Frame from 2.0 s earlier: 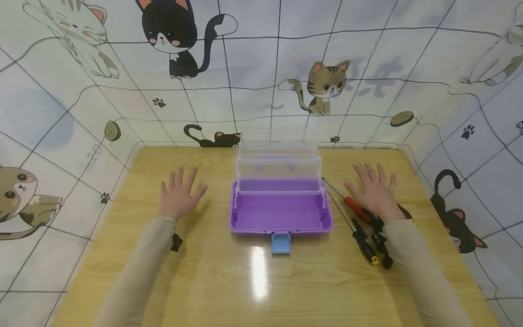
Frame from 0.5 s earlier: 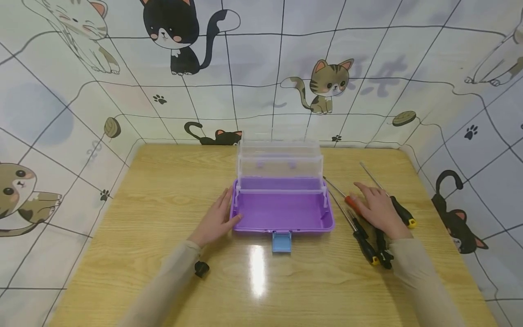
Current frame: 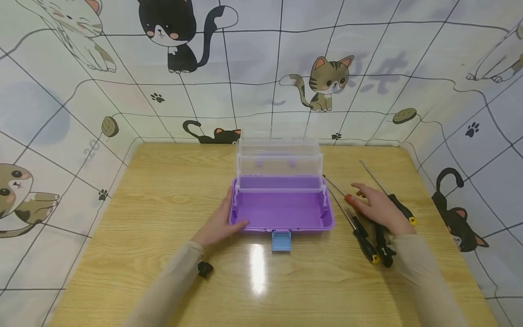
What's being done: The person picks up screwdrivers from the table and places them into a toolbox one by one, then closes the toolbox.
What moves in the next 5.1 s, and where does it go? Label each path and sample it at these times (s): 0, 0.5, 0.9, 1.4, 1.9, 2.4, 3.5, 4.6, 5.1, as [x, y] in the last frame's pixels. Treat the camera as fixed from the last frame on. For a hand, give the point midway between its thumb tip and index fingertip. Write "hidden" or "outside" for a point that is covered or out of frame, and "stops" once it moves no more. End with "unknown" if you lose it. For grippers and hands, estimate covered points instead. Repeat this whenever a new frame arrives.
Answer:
orange-handled screwdriver: [350, 199] [350, 199] [350, 199] [350, 200] [350, 200] [350, 194] [360, 189] [361, 185] [357, 185]
right hand: [355, 191] [354, 197] [355, 201] [355, 202] [354, 201] [357, 196] [368, 191] [368, 187] [363, 187]

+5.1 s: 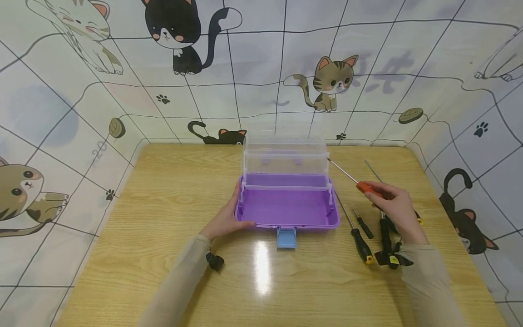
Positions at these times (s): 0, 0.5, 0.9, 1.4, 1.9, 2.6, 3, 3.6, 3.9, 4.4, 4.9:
orange-handled screwdriver: [362, 185] [357, 186] [348, 186] [339, 189] [329, 193] [318, 195] [311, 198] [305, 201] [300, 204] [291, 213] [288, 217]
right hand: [368, 188] [363, 187] [355, 188] [346, 190] [336, 194] [327, 198] [321, 200] [314, 203] [309, 207] [301, 214] [296, 218]

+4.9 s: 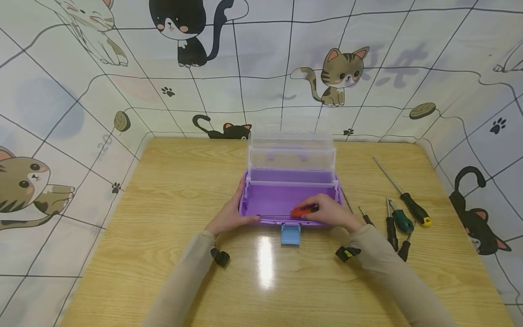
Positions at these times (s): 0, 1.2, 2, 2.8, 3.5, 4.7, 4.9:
right hand: [301, 214] [307, 208] [333, 205] [351, 205] [356, 211] [366, 228] [367, 230]

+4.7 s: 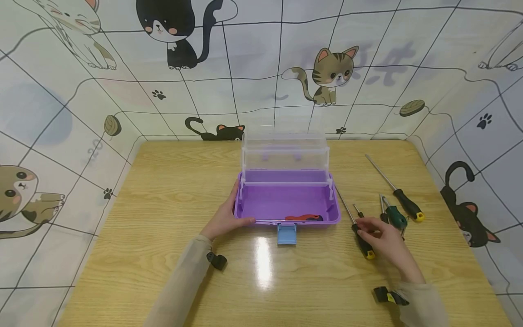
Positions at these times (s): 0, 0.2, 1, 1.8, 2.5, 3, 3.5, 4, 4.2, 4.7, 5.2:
long black and yellow screwdriver: [353, 223] [353, 223] [352, 222] [355, 218] [360, 210] [365, 206] [370, 205] [371, 202] [369, 201] [364, 202] [357, 203]
right hand: [361, 226] [361, 228] [361, 232] [365, 225] [372, 218] [378, 215] [383, 213] [383, 209] [381, 209] [377, 210] [371, 211]

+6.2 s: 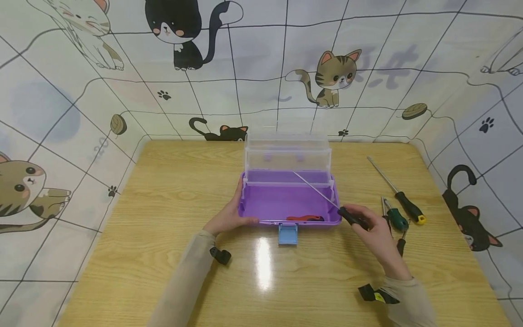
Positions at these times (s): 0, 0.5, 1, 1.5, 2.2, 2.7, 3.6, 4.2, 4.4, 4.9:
long black and yellow screwdriver: [339, 208] [330, 209] [325, 208] [319, 205] [311, 203] [305, 205] [295, 209] stops
right hand: [352, 215] [344, 214] [340, 213] [334, 210] [326, 209] [320, 208] [310, 209] stops

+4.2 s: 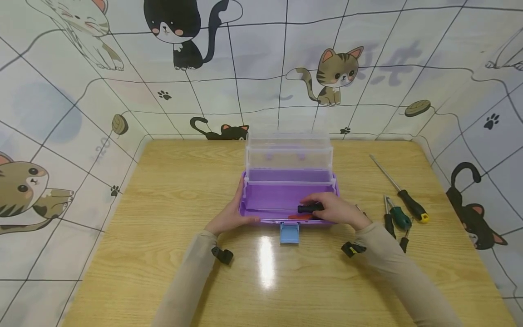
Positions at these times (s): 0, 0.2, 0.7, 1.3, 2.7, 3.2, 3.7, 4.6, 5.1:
right hand: [311, 208] [311, 209] [309, 205] [325, 196] [348, 191] [356, 193] [367, 192] [387, 193] [394, 192]

